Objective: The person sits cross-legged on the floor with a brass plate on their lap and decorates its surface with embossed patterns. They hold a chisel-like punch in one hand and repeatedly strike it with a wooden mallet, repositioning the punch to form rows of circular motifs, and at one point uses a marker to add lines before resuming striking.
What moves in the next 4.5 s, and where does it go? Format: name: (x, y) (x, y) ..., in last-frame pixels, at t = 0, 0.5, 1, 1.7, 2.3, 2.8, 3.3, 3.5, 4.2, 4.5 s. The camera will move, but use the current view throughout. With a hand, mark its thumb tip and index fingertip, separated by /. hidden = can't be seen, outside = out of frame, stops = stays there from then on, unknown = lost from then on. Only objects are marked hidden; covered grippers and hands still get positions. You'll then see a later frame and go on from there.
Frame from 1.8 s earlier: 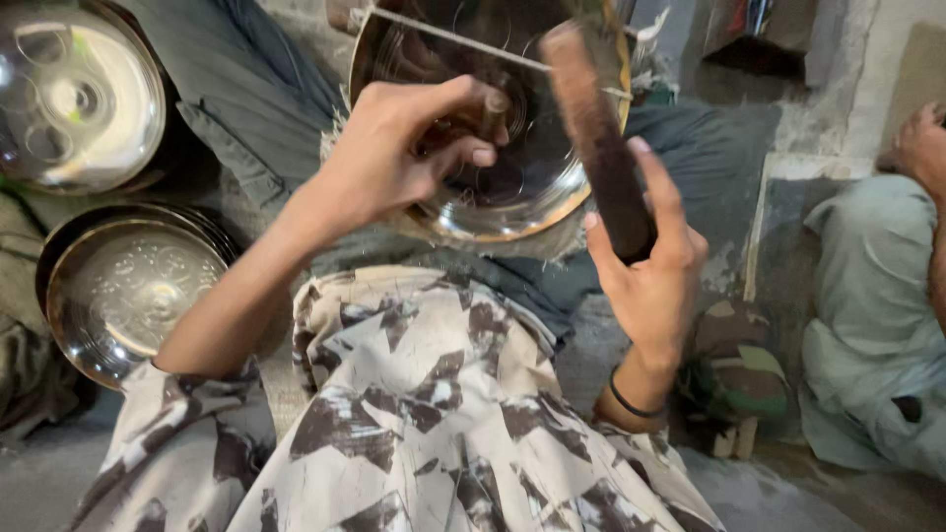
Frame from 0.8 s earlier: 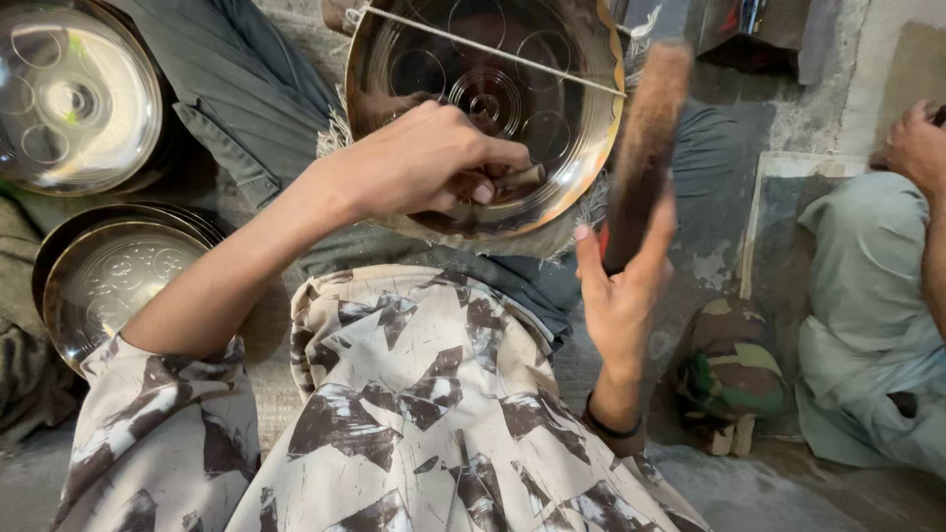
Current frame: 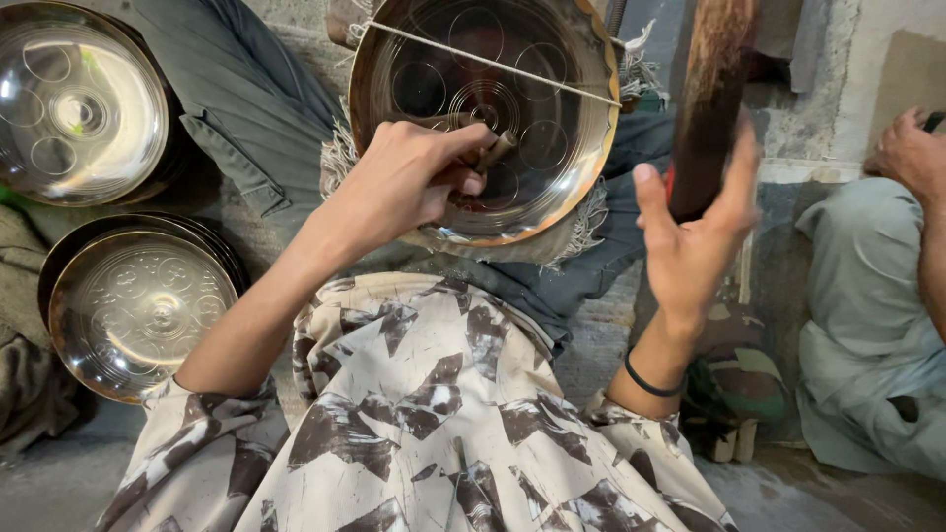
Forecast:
wooden mallet stick: (709, 103) (519, 95) (475, 71) (528, 46) (445, 103) (479, 64) (630, 118) (623, 143) (661, 127) (614, 104)
metal punch: (492, 154) (454, 142) (417, 150) (416, 148) (416, 157) (456, 143) (507, 163) (520, 183) (509, 169) (494, 147)
left hand: (458, 182)/(480, 152) (438, 171)/(448, 135) (436, 173)/(419, 164) (440, 168)/(418, 162) (438, 171)/(428, 153) (452, 176)/(451, 154) (482, 191)/(519, 158) (482, 197)/(526, 174) (475, 188)/(510, 159) (471, 179)/(488, 155)
right hand: (638, 161)/(712, 109) (570, 155)/(566, 67) (571, 155)/(514, 47) (526, 98)/(521, 1) (564, 140)/(475, 47) (559, 144)/(524, 41) (574, 205)/(657, 142) (575, 221)/(657, 173) (586, 211)/(666, 141) (580, 189)/(621, 106)

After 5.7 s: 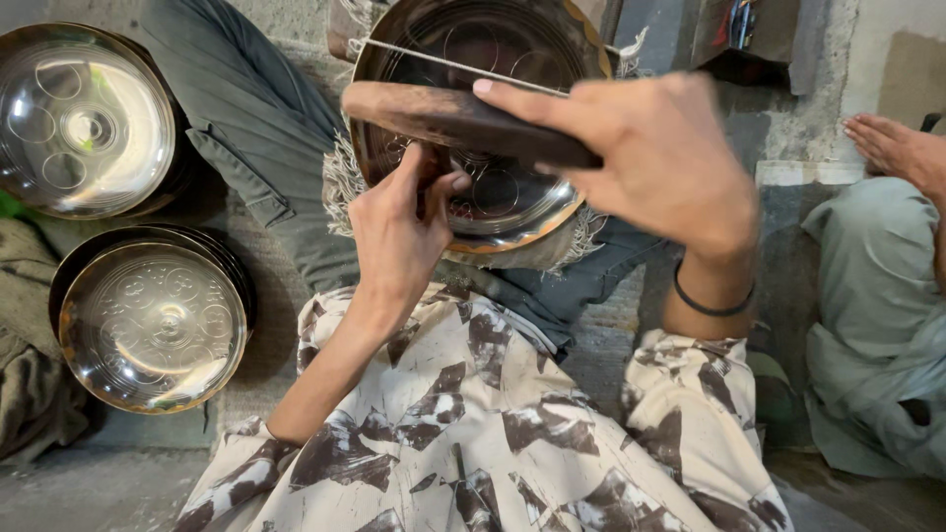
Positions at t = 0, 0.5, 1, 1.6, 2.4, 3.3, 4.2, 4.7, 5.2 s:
wooden mallet stick: (470, 124) (499, 126) (681, 120) (635, 142) (555, 67) (505, 56) (513, 122) (557, 160) (712, 101)
metal punch: (433, 163) (459, 158) (519, 163) (521, 179) (467, 141) (435, 148) (476, 153) (491, 150) (297, 63)
left hand: (448, 171)/(439, 147) (459, 180)/(463, 155) (486, 184)/(520, 151) (489, 191)/(522, 167) (447, 180)/(466, 140) (450, 168)/(435, 155) (461, 177)/(480, 150) (468, 169)/(486, 150) (341, 89)/(311, 70)
right hand: (530, 155)/(486, 70) (574, 164)/(529, 73) (604, 210)/(700, 158) (601, 204)/(646, 153) (576, 135)/(573, 21) (540, 125)/(528, 32) (577, 161)/(544, 85) (579, 207)/(617, 141) (626, 171)/(673, 150)

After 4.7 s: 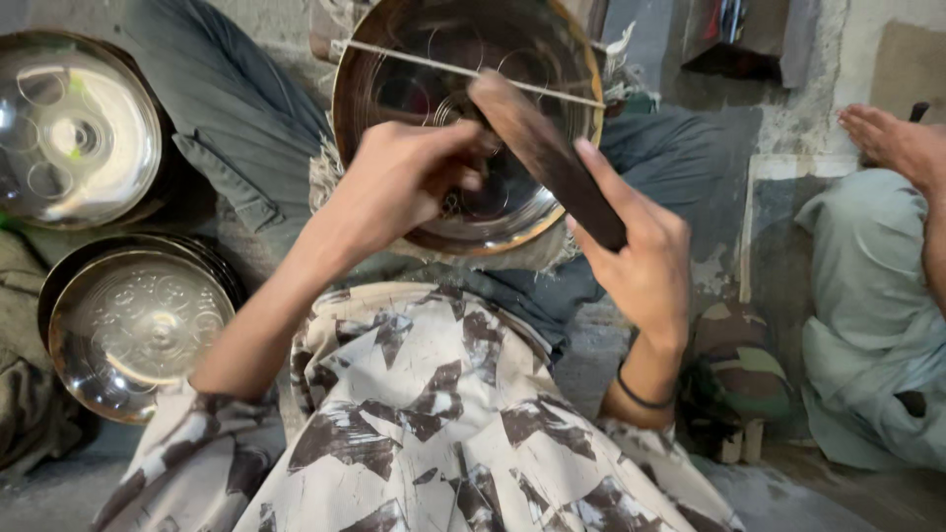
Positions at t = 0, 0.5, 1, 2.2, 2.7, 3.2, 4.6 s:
wooden mallet stick: (547, 160) (701, 98) (647, 85) (675, 104) (635, 185) (632, 214) (427, 65)
metal punch: (480, 151) (280, 67) (352, 21) (390, 55) (515, 181) (516, 203) (456, 142)
white string: (473, 72) (473, 72) (489, 57) (486, 87) (473, 80) stops
left hand: (458, 171)/(475, 151) (325, 93)/(295, 75) (373, 31)/(353, 7) (415, 117)/(403, 93) (480, 197)/(518, 174) (475, 204)/(527, 193) (445, 185)/(451, 140)
right hand: (571, 207)/(607, 139) (617, 169)/(664, 147) (590, 164)/(641, 124) (607, 167)/(673, 123) (577, 239)/(603, 219) (575, 243)/(640, 202) (505, 99)/outside

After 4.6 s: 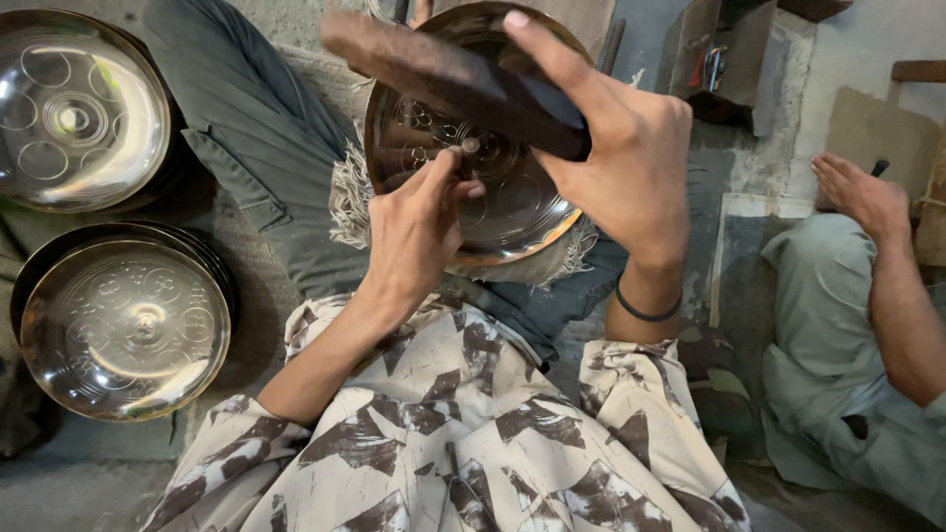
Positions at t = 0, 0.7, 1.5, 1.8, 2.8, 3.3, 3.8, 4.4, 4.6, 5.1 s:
wooden mallet stick: (455, 86) (537, 164) (606, 215) (654, 233) (596, 242) (556, 230) (608, 229) (555, 155) (634, 103) (545, 92)
metal punch: (466, 158) (486, 177) (523, 209) (521, 216) (513, 223) (513, 222) (514, 204) (499, 172) (491, 160) (453, 149)
left hand: (450, 197)/(462, 156) (459, 197)/(500, 155) (487, 216)/(528, 204) (484, 219)/(518, 211) (472, 213)/(524, 218) (477, 220)/(523, 215) (465, 202)/(520, 192) (457, 197)/(498, 165) (449, 187)/(482, 155) (435, 186)/(448, 152)
right hand: (521, 123)/(519, 33) (579, 214)/(586, 141) (549, 271)/(627, 227) (568, 273)/(658, 254) (530, 276)/(599, 252) (525, 276)/(585, 244) (555, 266)/(626, 232) (574, 216)/(622, 160) (582, 191)/(634, 110) (538, 143)/(522, 49)

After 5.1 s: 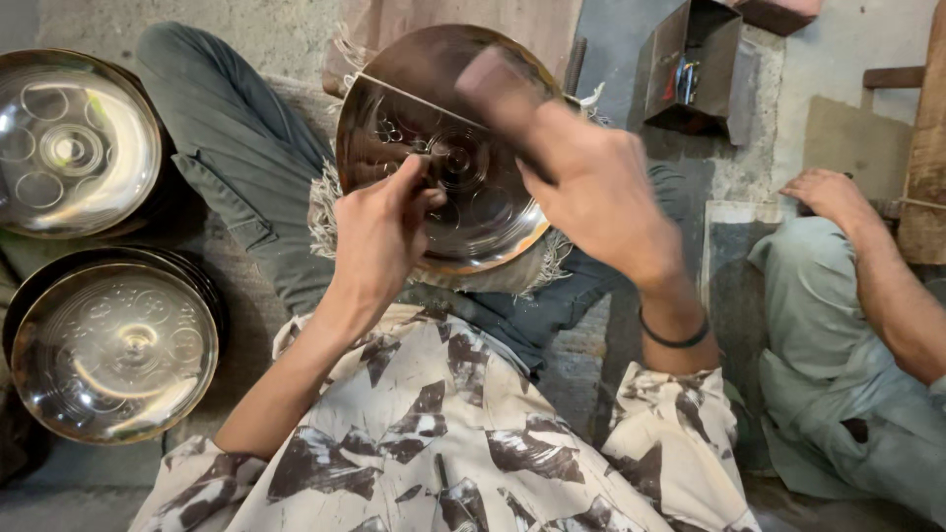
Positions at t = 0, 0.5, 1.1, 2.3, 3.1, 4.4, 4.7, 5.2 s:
wooden mallet stick: (510, 106) (387, 144) (536, 126) (606, 135) (537, 229) (561, 83) (459, 90) (519, 94)
metal punch: (433, 166) (403, 190) (461, 178) (482, 183) (492, 221) (434, 164) (442, 169) (469, 165)
left hand: (418, 202)/(428, 169) (422, 197)/(404, 188) (451, 209)/(469, 169) (429, 220)/(479, 176) (442, 232)/(487, 214) (437, 194)/(431, 163) (436, 199)/(441, 173) (440, 198)/(457, 172)
right hand: (509, 155)/(481, 66) (484, 136)/(372, 102) (527, 215)/(578, 132) (561, 204)/(621, 119) (541, 278)/(584, 232) (530, 99)/(551, 53) (509, 129)/(471, 51) (550, 135)/(561, 55)

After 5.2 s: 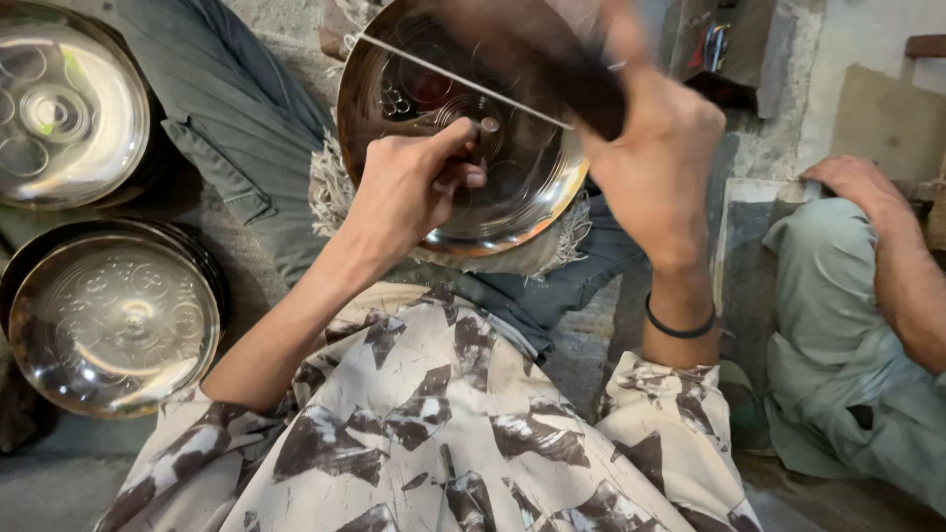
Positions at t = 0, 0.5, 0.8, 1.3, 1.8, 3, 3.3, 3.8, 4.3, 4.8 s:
wooden mallet stick: (540, 59) (595, 100) (650, 139) (619, 203) (617, 243) (581, 257) (618, 245) (630, 234) (586, 217) (555, 170)
metal punch: (480, 137) (505, 156) (515, 178) (521, 203) (519, 221) (515, 193) (519, 191) (523, 207) (517, 203) (508, 175)
left hand: (449, 172)/(468, 145) (470, 183)/(503, 150) (483, 194)/(522, 167) (498, 205)/(528, 192) (485, 219)/(532, 217) (460, 195)/(512, 189) (475, 201)/(525, 186) (481, 207)/(523, 203) (482, 204)/(538, 195) (478, 187)/(508, 159)
right hand: (571, 105)/(591, 13) (571, 147)/(619, 72) (582, 209)/(689, 150) (558, 251)/(642, 210) (552, 275)/(638, 252) (524, 281)/(592, 255) (544, 272)/(602, 252) (567, 257)/(631, 239) (553, 255)/(619, 217) (578, 210)/(626, 147)

